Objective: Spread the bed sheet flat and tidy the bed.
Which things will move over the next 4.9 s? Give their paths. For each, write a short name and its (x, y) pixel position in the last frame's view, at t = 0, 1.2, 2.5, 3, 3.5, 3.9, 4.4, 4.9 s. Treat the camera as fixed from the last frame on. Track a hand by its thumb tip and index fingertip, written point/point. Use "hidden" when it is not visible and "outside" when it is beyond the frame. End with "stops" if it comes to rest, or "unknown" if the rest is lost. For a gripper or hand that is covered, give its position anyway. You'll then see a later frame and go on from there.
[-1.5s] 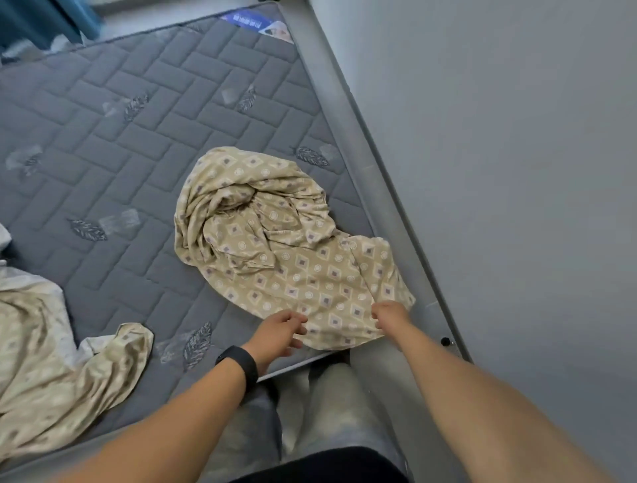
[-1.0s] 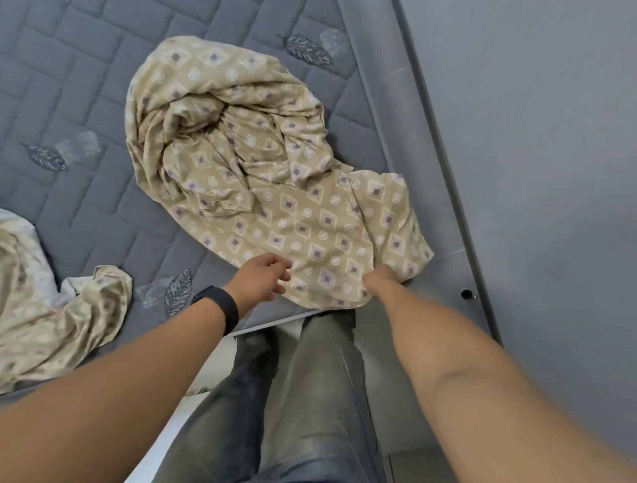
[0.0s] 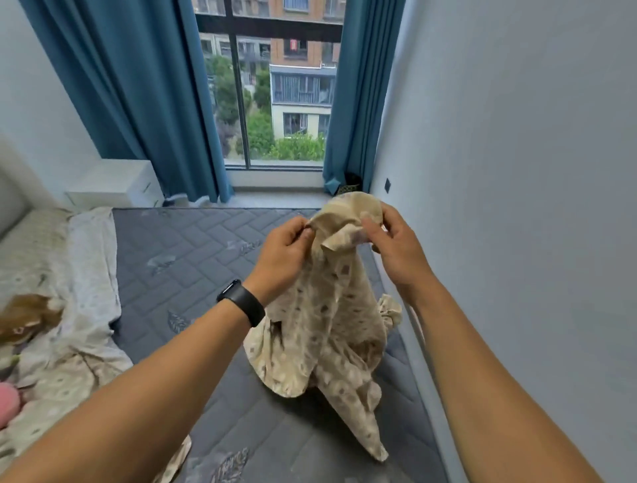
crumpled beige patterned duvet cover: (328, 319) (330, 300) (321, 304) (339, 269) (311, 279) (316, 312) (337, 264) (317, 289)
left hand: (311, 231)/(311, 246) (275, 178)/(291, 167) (347, 141)/(346, 147) (343, 255)/(344, 240) (328, 97)/(334, 105) (322, 218)/(328, 186) (313, 181)/(318, 172) (366, 119)/(375, 120)
right hand: (362, 215)/(357, 208) (381, 176)/(373, 146) (319, 193)/(332, 188) (347, 89)/(354, 88) (335, 159)/(336, 162) (337, 224)/(348, 217) (383, 115)/(393, 102) (323, 196)/(336, 186)

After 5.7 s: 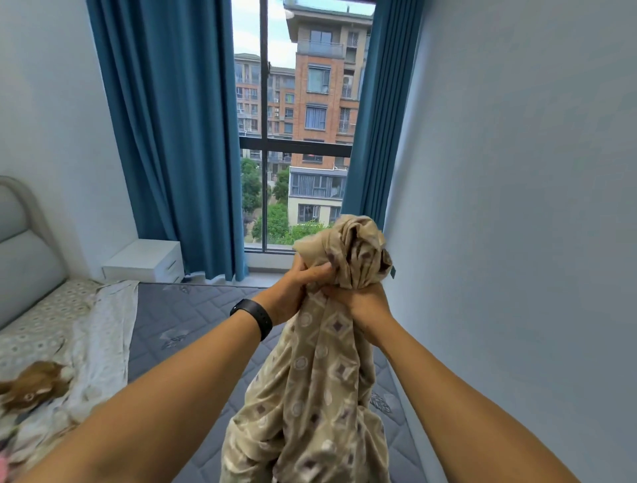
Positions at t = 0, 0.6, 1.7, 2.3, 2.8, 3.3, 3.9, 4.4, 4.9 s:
crumpled beige patterned duvet cover: (318, 364) (343, 343) (342, 347) (339, 361) (326, 352) (333, 344) (357, 362) (340, 389) (339, 370)
left hand: (337, 271)/(332, 260) (312, 301)/(307, 297) (327, 359)/(324, 338) (336, 279)/(322, 272) (350, 293)/(341, 282) (302, 347)/(303, 312) (310, 295)/(309, 298) (367, 300)/(358, 285) (289, 386)/(295, 340)
right hand: (321, 283)/(336, 271) (394, 263)/(400, 250) (376, 267)/(376, 270) (377, 314)/(392, 293) (319, 314)/(342, 276) (361, 288)/(373, 274) (409, 311)/(411, 295) (369, 333)/(376, 295) (395, 323)/(376, 302)

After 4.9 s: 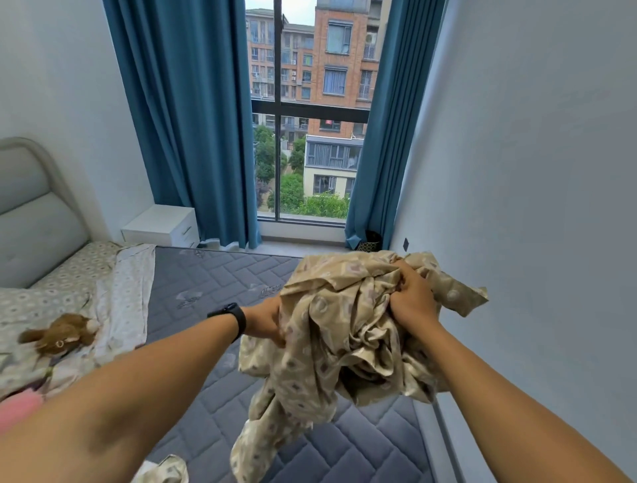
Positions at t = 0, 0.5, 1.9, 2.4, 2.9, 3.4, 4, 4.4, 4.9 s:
crumpled beige patterned duvet cover: (338, 334) (360, 325) (361, 329) (282, 348) (226, 357) (165, 389) outside outside outside
left hand: (290, 346)/(298, 304) (302, 236)/(304, 232) (308, 233)/(310, 233) (222, 291)/(229, 292) (125, 336)/(126, 319) (44, 372)/(46, 357) outside outside outside
right hand: (397, 291)/(379, 269) (407, 319)/(389, 295) (370, 306)/(355, 274) (248, 321)/(247, 277) (189, 342)/(185, 295) (103, 374)/(97, 325) outside outside outside

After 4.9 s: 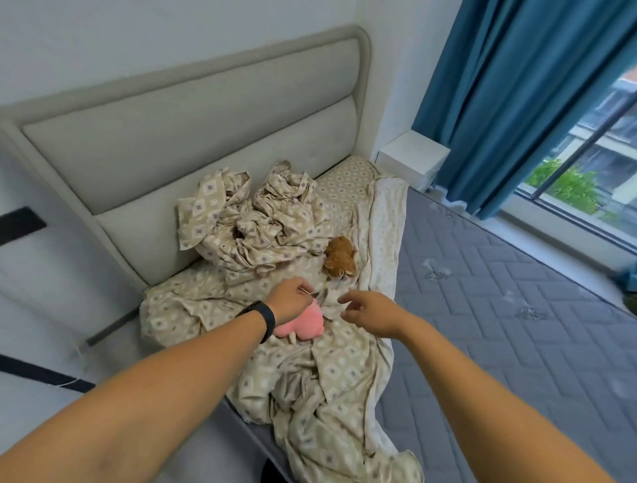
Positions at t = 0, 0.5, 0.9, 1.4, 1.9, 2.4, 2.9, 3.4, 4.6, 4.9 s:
beige patterned bed sheet: (323, 359) (323, 359) (323, 359) (300, 362) (314, 362) (357, 388) (395, 440) outside outside outside
left hand: (307, 297)/(313, 294) (360, 466)/(363, 468) outside (387, 447)/(389, 449) outside/(413, 471) outside outside outside outside outside
right hand: (342, 313)/(338, 301) (424, 467)/(418, 463) outside outside outside outside outside outside unknown

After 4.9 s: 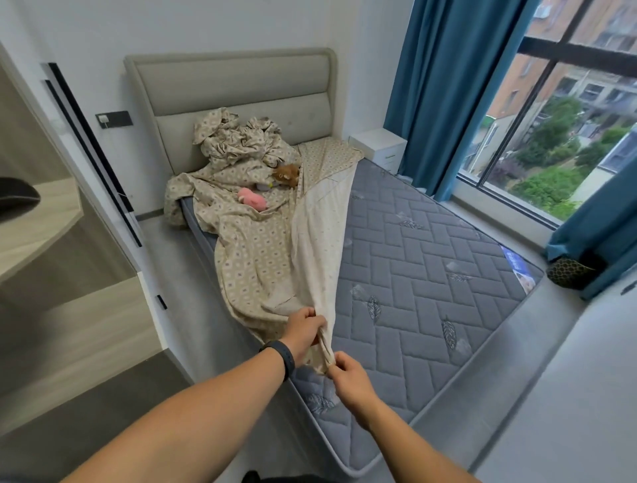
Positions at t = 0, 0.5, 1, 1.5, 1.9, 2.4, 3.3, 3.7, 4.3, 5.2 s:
beige patterned bed sheet: (279, 239) (275, 242) (274, 236) (274, 236) (274, 236) (268, 250) (272, 209) (336, 211) (367, 202) (418, 182)
left hand: (322, 327)/(322, 324) (303, 324)/(297, 319) (284, 337)/(287, 339) (287, 344)/(287, 347) (251, 367)/(254, 366) (267, 349)/(247, 341) (316, 282)/(317, 280) (366, 306)/(366, 305) (425, 313)/(427, 300) (481, 247)/(476, 244)
right hand: (329, 368)/(325, 372) (308, 320)/(298, 324) (315, 319)/(309, 324) (332, 320)/(321, 322) (304, 328)/(295, 329) (295, 330)/(287, 331) (325, 287)/(314, 284) (425, 239)/(425, 234) (423, 287)/(411, 290) (466, 226)/(455, 234)

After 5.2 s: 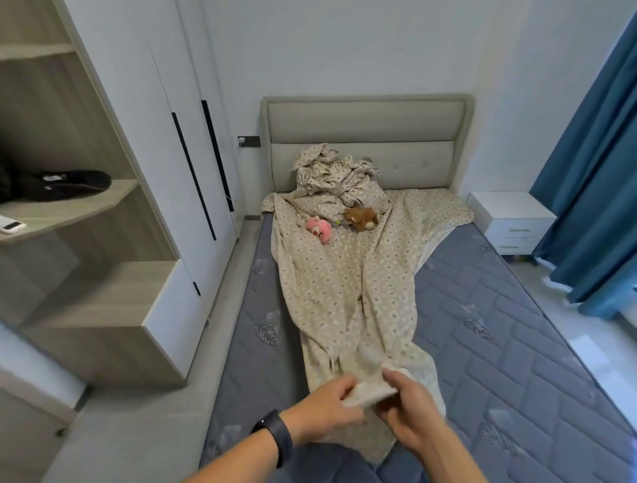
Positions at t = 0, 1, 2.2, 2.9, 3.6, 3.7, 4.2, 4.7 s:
beige patterned bed sheet: (358, 279) (425, 281) (455, 286) (606, 305) (607, 295) outside outside outside
left hand: (361, 415)/(358, 405) (431, 362)/(421, 376) (559, 388)/(555, 390) outside outside outside outside outside
right hand: (381, 371)/(370, 373) (530, 302)/(534, 308) (599, 389)/(581, 379) outside outside outside outside outside

